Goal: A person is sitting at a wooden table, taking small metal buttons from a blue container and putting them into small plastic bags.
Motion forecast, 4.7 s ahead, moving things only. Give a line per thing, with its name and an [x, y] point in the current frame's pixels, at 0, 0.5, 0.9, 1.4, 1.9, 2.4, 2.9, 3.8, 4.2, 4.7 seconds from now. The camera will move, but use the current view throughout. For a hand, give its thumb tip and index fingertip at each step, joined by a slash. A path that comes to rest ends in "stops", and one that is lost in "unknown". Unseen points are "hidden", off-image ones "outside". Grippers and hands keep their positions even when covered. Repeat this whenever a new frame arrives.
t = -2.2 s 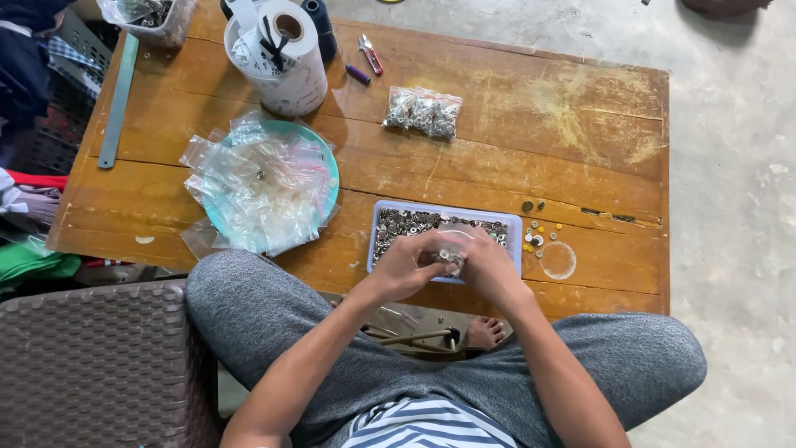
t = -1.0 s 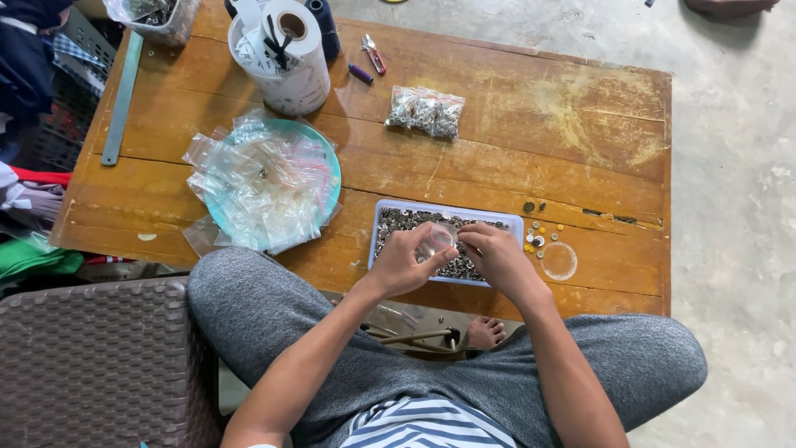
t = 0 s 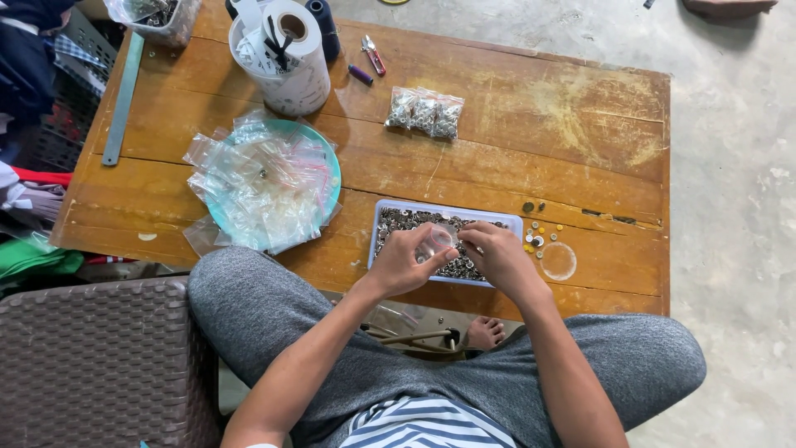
small clear zip bag: [435, 244] [437, 245] [442, 248] [448, 242] [444, 227] [435, 228] [423, 227] [440, 238] [445, 244] [437, 240]
left hand: [457, 256]/[451, 244] [459, 256]/[453, 245] [460, 261]/[453, 249] [464, 268]/[464, 235] [458, 246]/[448, 221] [458, 249]/[447, 223] [450, 230]/[432, 230] [455, 262]/[453, 223] [455, 258]/[452, 247] [452, 250]/[447, 241]
right hand: [467, 247]/[459, 241] [466, 235]/[461, 229] [459, 246]/[455, 236] [468, 242]/[463, 233] [478, 238]/[474, 223] [461, 251]/[459, 243] [461, 241]/[452, 232] [472, 239]/[471, 229] [459, 256]/[453, 245] [467, 236]/[458, 225]

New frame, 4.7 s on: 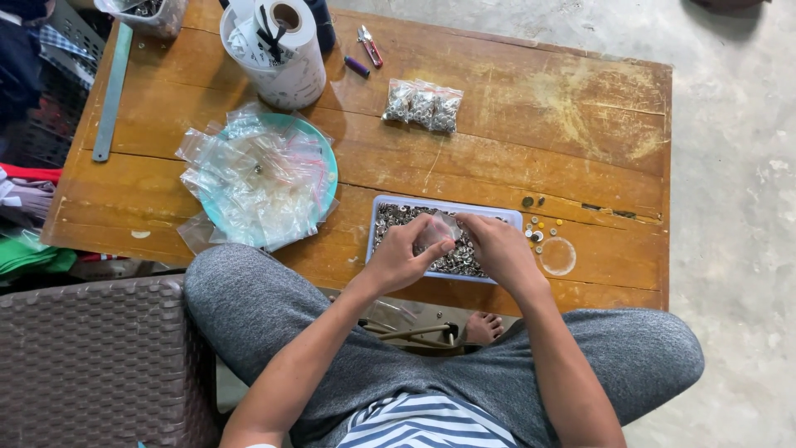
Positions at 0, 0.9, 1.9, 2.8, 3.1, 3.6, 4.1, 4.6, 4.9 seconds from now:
small clear zip bag: [437, 234] [440, 234] [408, 216] [407, 214] [420, 223] [439, 243] stops
left hand: [452, 244]/[447, 235] [451, 243]/[439, 239] [426, 221]/[421, 211] [427, 218]/[420, 207] [449, 239]/[431, 211] [457, 254]/[446, 230] stops
right hand: [467, 230]/[457, 219] [460, 230]/[452, 216] [405, 257]/[412, 241] [430, 254]/[426, 248] [461, 252]/[452, 245] [458, 235]/[464, 225] [458, 236]/[458, 219] [456, 236]/[456, 224] [457, 237]/[456, 226]

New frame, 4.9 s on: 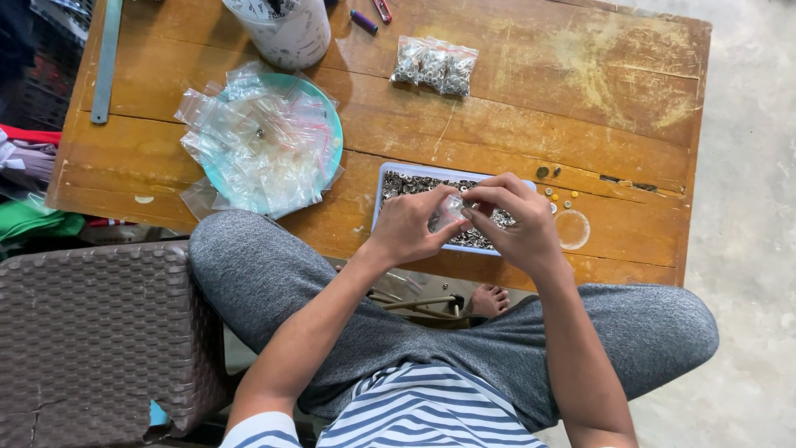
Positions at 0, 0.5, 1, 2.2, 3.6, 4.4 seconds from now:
small clear zip bag: [449, 214] [450, 212] [452, 212] [449, 201] [448, 194] [457, 205]
left hand: [468, 225]/[460, 198] [473, 225]/[462, 199] [473, 223]/[463, 198] [452, 227]/[460, 183] [460, 210]/[454, 195] [471, 223]/[467, 196]
right hand: [466, 208]/[466, 196] [466, 208]/[467, 201] [469, 207]/[470, 198] [503, 196]/[503, 190] [486, 202]/[479, 187] [481, 203]/[479, 193]

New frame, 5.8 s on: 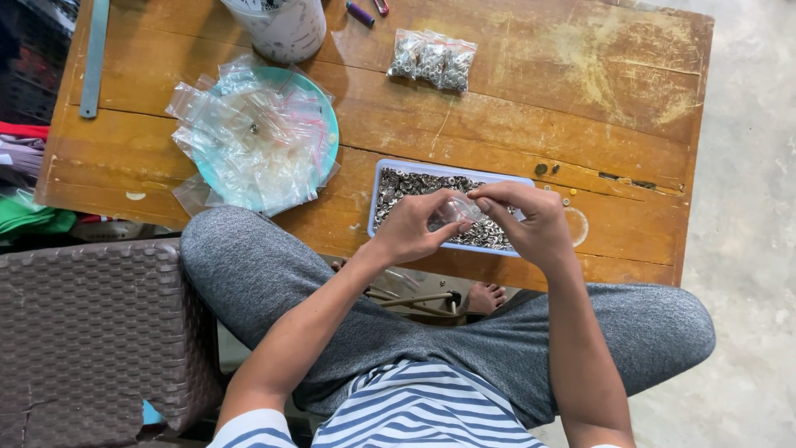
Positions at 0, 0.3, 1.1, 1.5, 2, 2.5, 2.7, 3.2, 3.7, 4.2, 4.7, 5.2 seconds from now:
small clear zip bag: [455, 212] [450, 194] [416, 187] [430, 197] [446, 211] [433, 199] [431, 203] [433, 201] [434, 202] [440, 209] [448, 217] [451, 205]
left hand: [469, 227]/[471, 201] [464, 216]/[464, 177] [442, 198]/[427, 172] [454, 206]/[444, 192] [465, 224]/[461, 198] [449, 203]/[453, 196] [450, 211]/[449, 198] [451, 212]/[447, 196] [450, 212]/[448, 196] [456, 216]/[452, 198] [457, 231]/[449, 201] [451, 224]/[457, 197]
right hand: [478, 199]/[472, 194] [489, 198]/[488, 186] [464, 215]/[453, 208] [486, 201]/[479, 190] [464, 207]/[457, 188] [437, 235]/[435, 222] [449, 234]/[445, 227] [494, 199]/[488, 191] [463, 222]/[451, 216] [477, 203]/[468, 196] [469, 203]/[459, 193] [481, 198]/[476, 174]

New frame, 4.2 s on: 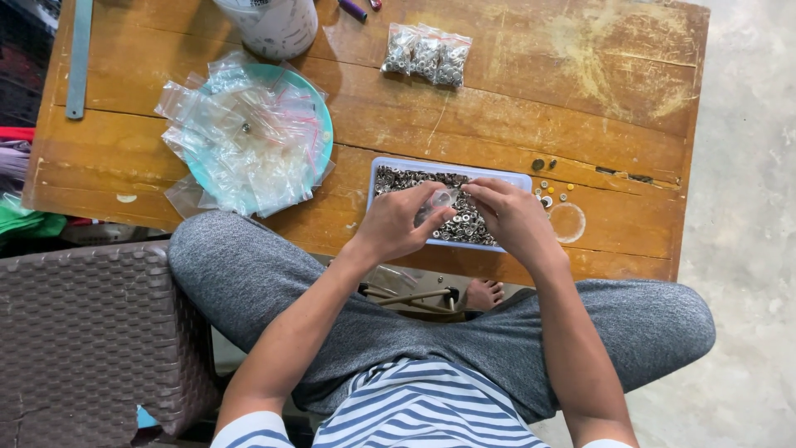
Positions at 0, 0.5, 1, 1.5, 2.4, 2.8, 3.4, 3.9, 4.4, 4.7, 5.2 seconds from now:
small clear zip bag: [435, 205] [444, 214] [446, 201] [435, 189] [437, 206] [442, 208] [444, 209] [435, 193] [445, 197] [445, 207] [444, 210]
left hand: [451, 212]/[447, 195] [453, 227]/[445, 198] [447, 220]/[453, 193] [454, 216]/[445, 185] [451, 217]/[448, 189] [452, 219]/[450, 189] [454, 223]/[454, 191] [451, 215]/[446, 180] [455, 224]/[454, 184] [461, 226]/[449, 213] [461, 231]/[449, 212]
right hand: [473, 199]/[464, 192] [465, 199]/[454, 189] [477, 194]/[471, 169] [467, 213]/[460, 204] [468, 198]/[464, 192] [467, 205]/[473, 190] [464, 205]/[465, 193] [488, 186]/[484, 178] [486, 188]/[486, 176] [480, 190]/[480, 179] [475, 195]/[471, 186]

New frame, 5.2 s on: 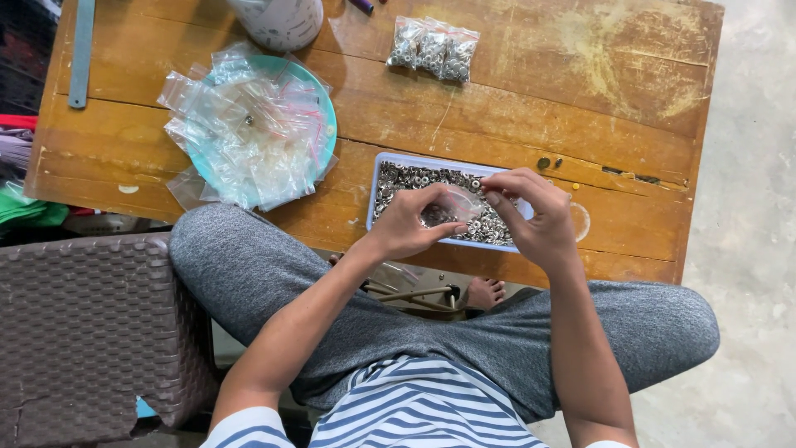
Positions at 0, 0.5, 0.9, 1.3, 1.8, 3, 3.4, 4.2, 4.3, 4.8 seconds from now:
small clear zip bag: [451, 208] [447, 194] [446, 196] [436, 185] [433, 187] [437, 198] [436, 191] [432, 193] [435, 193] [446, 203]
left hand: [469, 229]/[457, 210] [455, 215]/[460, 182] [460, 220]/[458, 181] [451, 203]/[445, 178] [453, 199]/[448, 167] [464, 210]/[459, 191] [460, 208]/[454, 189] [459, 208]/[449, 181] [459, 209]/[451, 186] [458, 212]/[452, 192]
right hand: [484, 193]/[481, 184] [473, 219]/[467, 201] [486, 195]/[479, 183] [492, 197]/[485, 185] [474, 209]/[481, 208] [570, 188]/[568, 183] [591, 167]/[584, 163] [475, 203]/[467, 196] [477, 197]/[470, 189] [463, 198]/[463, 191]

